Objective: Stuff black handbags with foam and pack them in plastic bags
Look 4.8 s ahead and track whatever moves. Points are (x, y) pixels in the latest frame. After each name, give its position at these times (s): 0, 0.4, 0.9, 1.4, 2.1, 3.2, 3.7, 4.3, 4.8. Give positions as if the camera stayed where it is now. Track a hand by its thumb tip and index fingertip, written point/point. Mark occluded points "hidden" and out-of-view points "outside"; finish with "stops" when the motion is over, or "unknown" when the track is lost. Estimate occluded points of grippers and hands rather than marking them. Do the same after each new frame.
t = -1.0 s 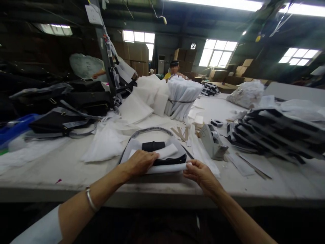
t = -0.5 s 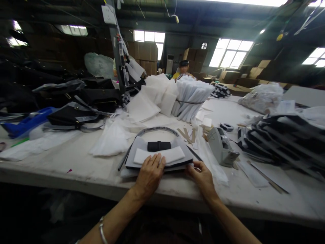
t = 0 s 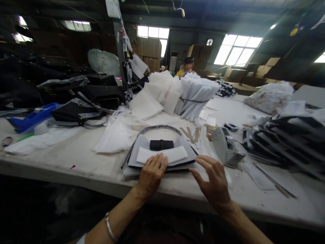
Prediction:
black handbag with white foam padding: (161, 152) (161, 152) (160, 152) (160, 149) (159, 148) (154, 144) (153, 144) (152, 143) (151, 142)
thin white wrapping strip: hidden hidden hidden hidden hidden (208, 154) (210, 154) (205, 166) (181, 181)
left hand: (164, 167)/(167, 159) (161, 168)/(167, 159) (161, 167)/(167, 158) (162, 162)/(168, 154) (158, 159)/(164, 152) (146, 158)/(151, 145) unknown
right hand: (192, 168)/(194, 160) (178, 168)/(169, 164) (177, 171)/(169, 163) (176, 165)/(168, 155) (170, 160)/(165, 156) (216, 162)/(215, 161) (220, 156)/(219, 160) (195, 175)/(193, 175) (172, 172)/(174, 151)

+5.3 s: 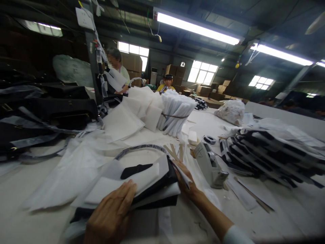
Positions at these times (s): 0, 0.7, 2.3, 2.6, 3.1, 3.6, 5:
black handbag with white foam padding: (131, 183) (147, 183) (143, 183) (144, 183) (142, 185) stops
thin white wrapping strip: (169, 190) (168, 157) hidden (165, 160) (164, 178) (165, 182) outside
left hand: (125, 204)/(136, 188) (149, 208)/(157, 194) (141, 207)/(151, 194) (142, 209)/(152, 195) (148, 209)/(153, 197) (156, 208)/(158, 202) (156, 211)/(167, 202)

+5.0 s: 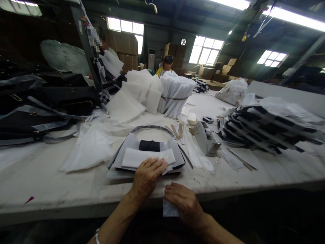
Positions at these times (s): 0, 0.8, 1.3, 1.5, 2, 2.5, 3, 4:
thin white wrapping strip: (170, 203) (168, 162) (167, 163) (167, 164) (169, 170) (170, 197) (172, 193) (165, 155)
right hand: (175, 201)/(164, 201) (165, 162)/(162, 149) (168, 161)/(165, 160) (168, 168)/(167, 167) (170, 170)/(164, 169) (179, 206)/(170, 197) (180, 193)/(170, 196) (166, 159)/(167, 162)

